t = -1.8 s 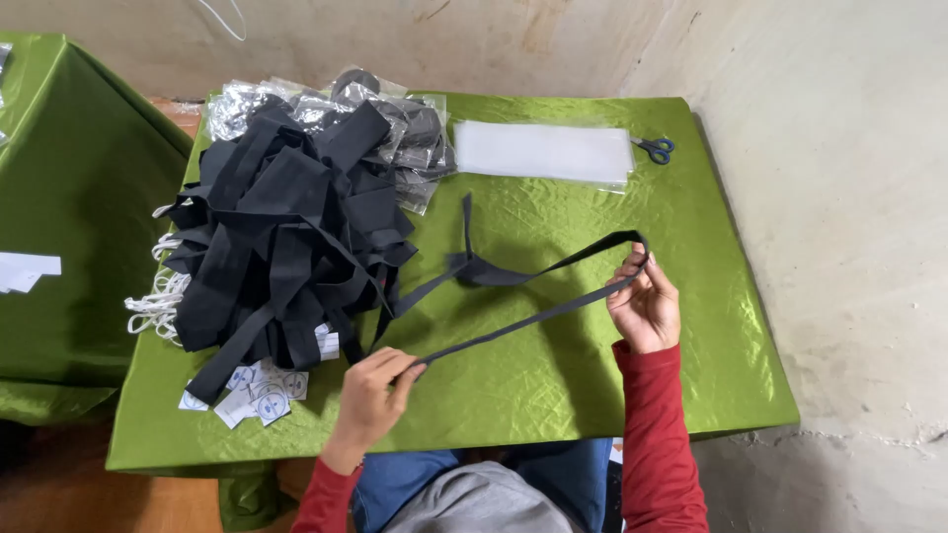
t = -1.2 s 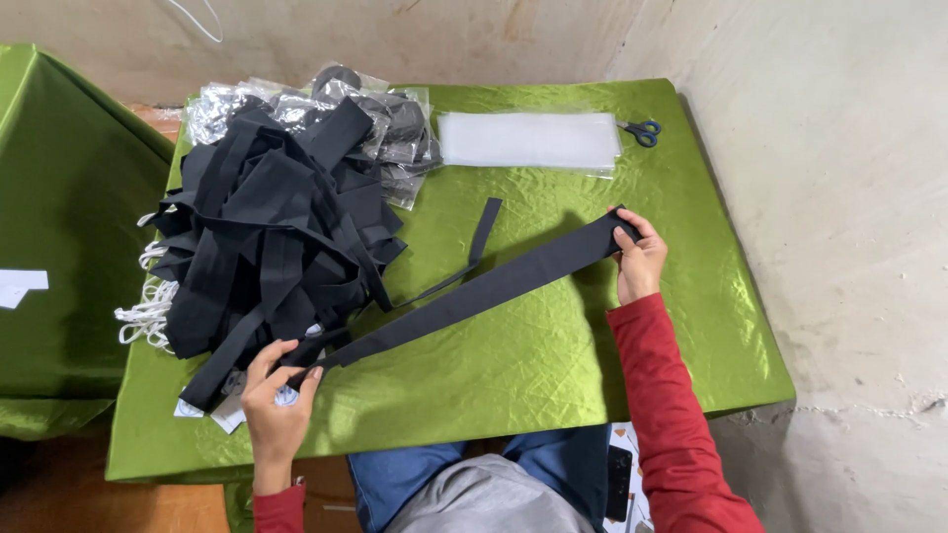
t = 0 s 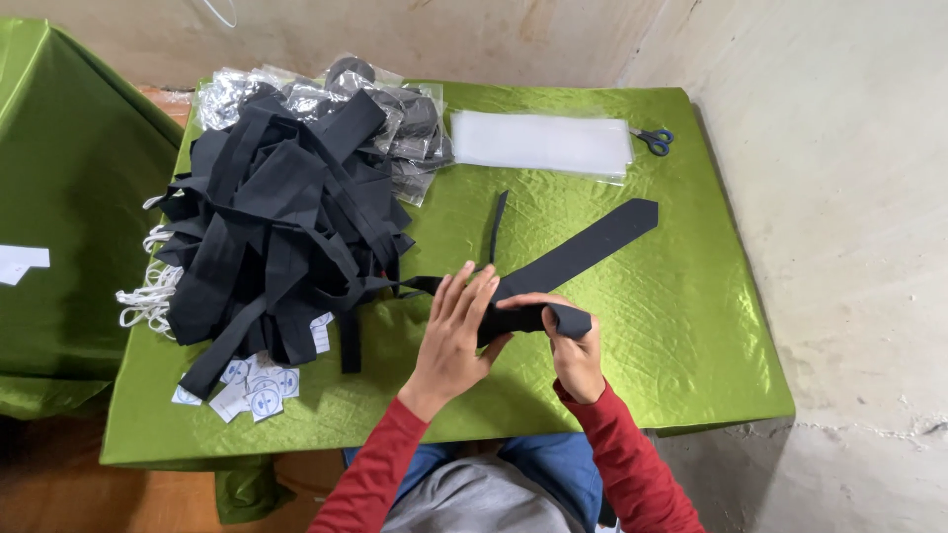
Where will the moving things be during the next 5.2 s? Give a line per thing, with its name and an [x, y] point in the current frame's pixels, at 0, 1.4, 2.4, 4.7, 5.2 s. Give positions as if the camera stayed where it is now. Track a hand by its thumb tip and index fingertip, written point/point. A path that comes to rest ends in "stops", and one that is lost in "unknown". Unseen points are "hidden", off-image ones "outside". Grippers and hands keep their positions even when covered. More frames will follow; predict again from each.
black necktie: [521, 296] [469, 332] [459, 335] [482, 313] [482, 313]
left hand: [511, 330]/[499, 277] [359, 378]/[372, 328] [379, 385]/[374, 332] unknown
right hand: [538, 305]/[509, 303] [500, 268]/[494, 238] [477, 252]/[467, 231] [618, 277]/[627, 254] [617, 281]/[626, 259]

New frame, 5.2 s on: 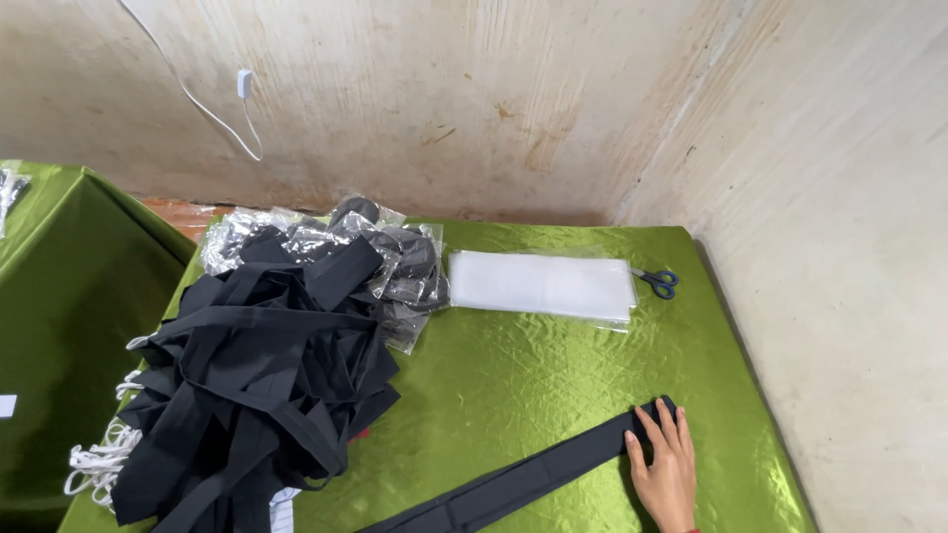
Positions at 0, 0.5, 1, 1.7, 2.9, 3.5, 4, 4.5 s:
black necktie: [496, 493] [496, 493] [496, 493] outside outside outside [465, 516] [467, 516]
right hand: [629, 437]/[638, 410] [623, 427]/[632, 403] [625, 422]/[634, 398] [627, 419]/[634, 392] [459, 491]/[461, 485] [578, 390]/[584, 379] [624, 366]/[636, 394] [610, 391]/[634, 405]

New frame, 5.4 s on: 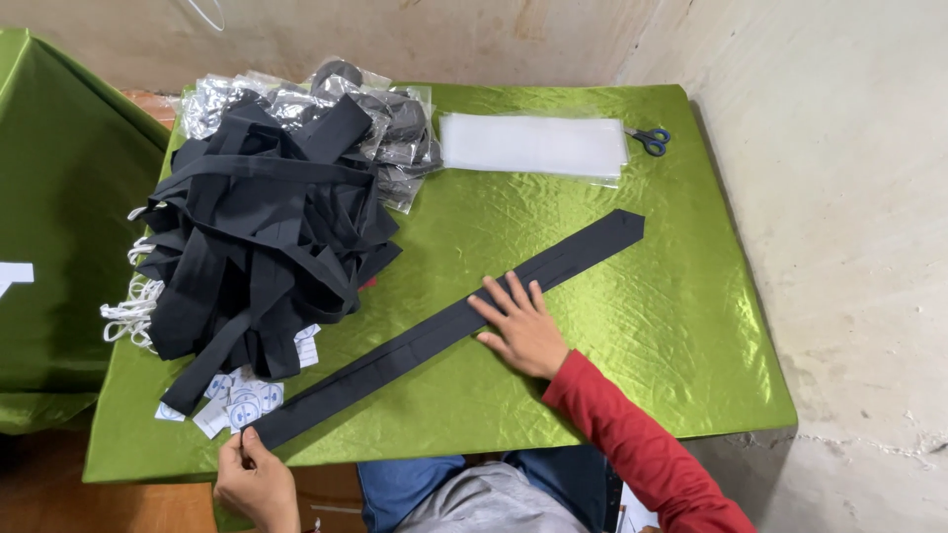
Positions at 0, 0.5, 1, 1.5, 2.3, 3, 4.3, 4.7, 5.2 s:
black necktie: [441, 329] [443, 329] [439, 330] [437, 330] [439, 329] [444, 329] [425, 339] stops
left hand: [246, 432]/[254, 438] [246, 432]/[256, 437] [230, 434]/[248, 442] [230, 433]/[249, 443] [263, 439]/[241, 449] [309, 431]/[282, 427] [252, 449]/[223, 427] [250, 448]/[219, 431] [232, 453]/[193, 441]
right hand: [476, 337]/[470, 297] [583, 234]/[602, 206] [508, 297]/[509, 260] [605, 240]/[613, 220] [568, 254]/[577, 255] [575, 249]/[577, 246] [592, 252]/[594, 232] [566, 254]/[571, 235] [536, 273]/[540, 264]

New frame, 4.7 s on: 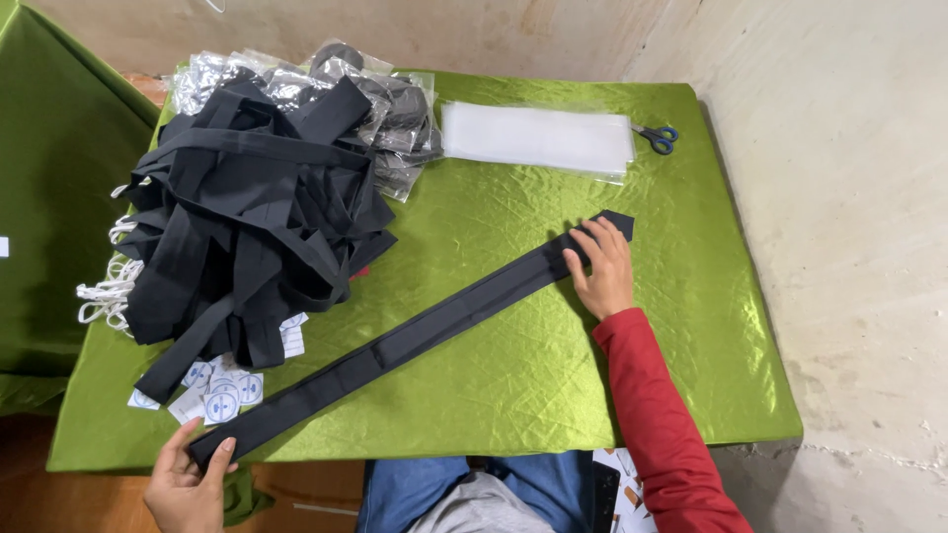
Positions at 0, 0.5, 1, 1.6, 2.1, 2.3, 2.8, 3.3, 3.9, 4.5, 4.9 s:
black necktie: [419, 332] [412, 335] [447, 323] [444, 324] [418, 336] [417, 340] [408, 342] [426, 339] [427, 336] [425, 335] [418, 334]
left hand: [231, 441]/[198, 421] [211, 444]/[170, 430] [378, 412]/[347, 369] [371, 396]/[344, 367] [244, 414]/[253, 383] [244, 412]/[248, 389] [223, 444]/[199, 422] [222, 445]/[243, 430] [223, 442]/[189, 435] [237, 439]/[196, 421] [204, 451]/[206, 420]
right hand: [569, 251]/[574, 232] [536, 269]/[541, 261] [399, 460]/[382, 388] [458, 371]/[417, 345] [511, 300]/[506, 266] [547, 270]/[547, 242] [524, 277]/[530, 263] [581, 262]/[577, 256] [581, 263]/[583, 241] [567, 271]/[552, 234] [555, 276]/[547, 271]

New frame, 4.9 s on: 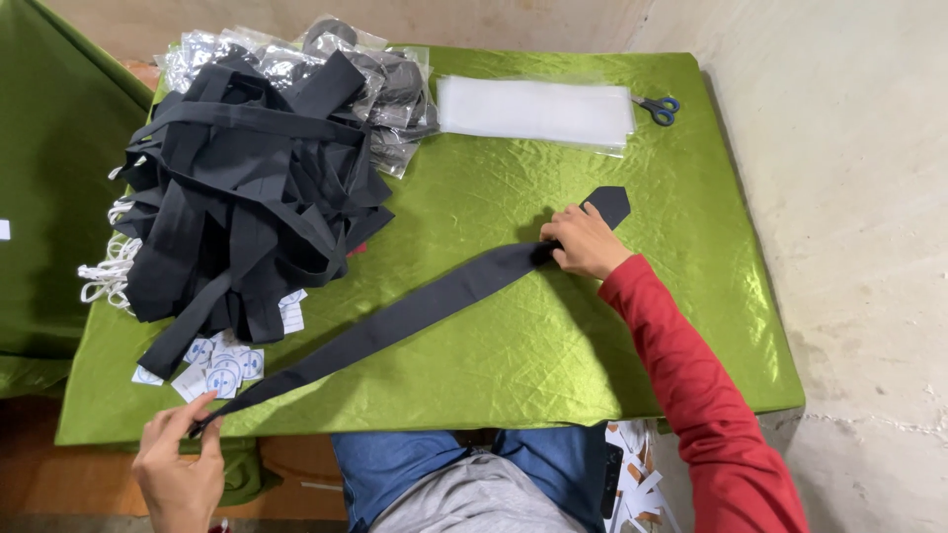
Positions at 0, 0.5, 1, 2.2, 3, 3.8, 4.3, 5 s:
black necktie: [419, 308] [424, 316] [421, 317] [468, 304] [474, 303] [459, 310] stops
left hand: [211, 422]/[212, 392] [215, 448]/[231, 422] [186, 450]/[182, 423] [284, 411]/[278, 412] [306, 401]/[273, 381] [271, 425]/[252, 410] [282, 410]/[248, 401] [429, 370]/[410, 327]
right hand: [557, 249]/[549, 245] [595, 257]/[575, 247] [533, 255]/[560, 251] [643, 209]/[661, 205] [669, 198]/[681, 194] [646, 195]/[653, 195] [637, 199]/[653, 186] [509, 281]/[504, 240]

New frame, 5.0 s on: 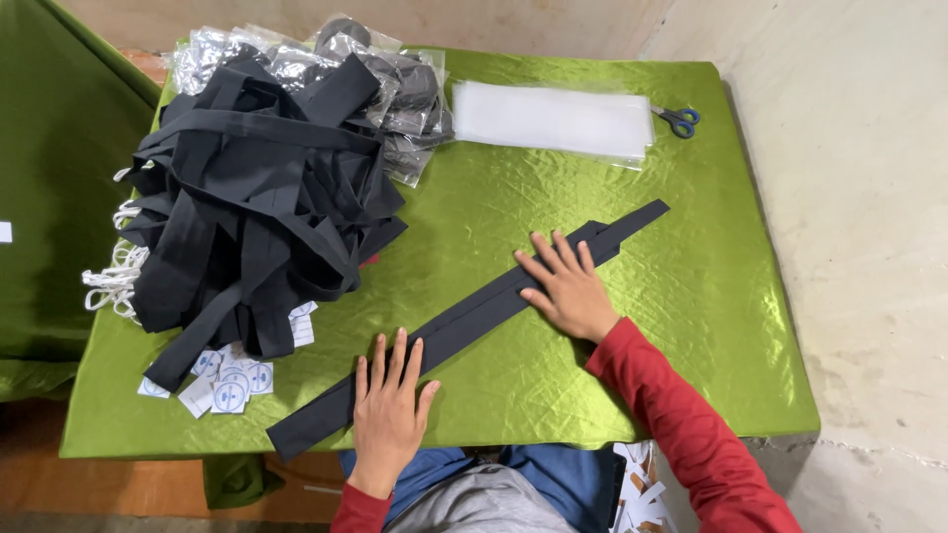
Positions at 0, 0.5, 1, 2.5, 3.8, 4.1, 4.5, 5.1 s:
left hand: [437, 384]/[419, 339] [427, 378]/[411, 340] [420, 375]/[404, 343] stops
right hand: [520, 292]/[516, 250] [616, 216]/[628, 199] [636, 201]/[643, 189] [520, 333]/[511, 286] [494, 337]/[487, 289] [548, 288]/[547, 249] [643, 205]/[671, 190] [644, 201]/[676, 175]

